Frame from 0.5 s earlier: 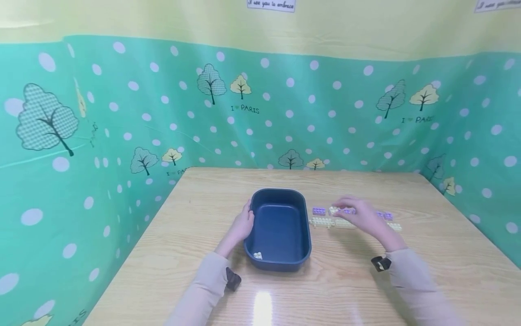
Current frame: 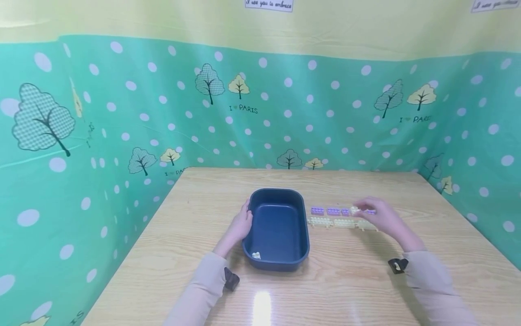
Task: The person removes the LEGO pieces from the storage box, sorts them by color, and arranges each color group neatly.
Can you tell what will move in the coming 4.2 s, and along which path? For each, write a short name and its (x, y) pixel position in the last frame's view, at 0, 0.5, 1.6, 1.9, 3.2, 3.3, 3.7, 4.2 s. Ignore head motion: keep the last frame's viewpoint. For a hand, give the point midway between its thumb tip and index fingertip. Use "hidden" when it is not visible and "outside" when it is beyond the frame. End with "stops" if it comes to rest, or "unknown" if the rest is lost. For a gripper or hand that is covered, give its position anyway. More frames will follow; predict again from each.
small pale yellow LEGO brick: (355, 210) (378, 212) (403, 222) (405, 227) stops
right hand: (354, 210) (378, 212) (405, 225) (405, 229) (350, 204) (340, 204) (309, 208) (274, 229)

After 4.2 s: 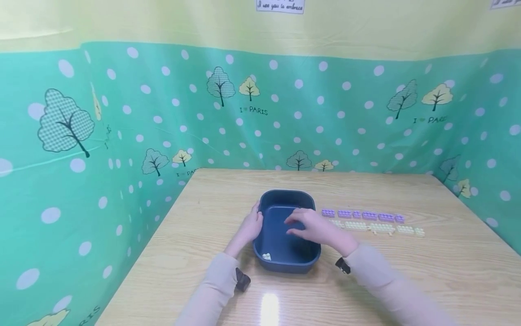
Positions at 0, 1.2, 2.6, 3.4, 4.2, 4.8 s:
small pale yellow LEGO brick: (266, 256) hidden (271, 242) (301, 225) (345, 212) (373, 213)
right hand: (284, 230) (263, 260) (267, 246) (299, 227) (343, 212) (372, 213)

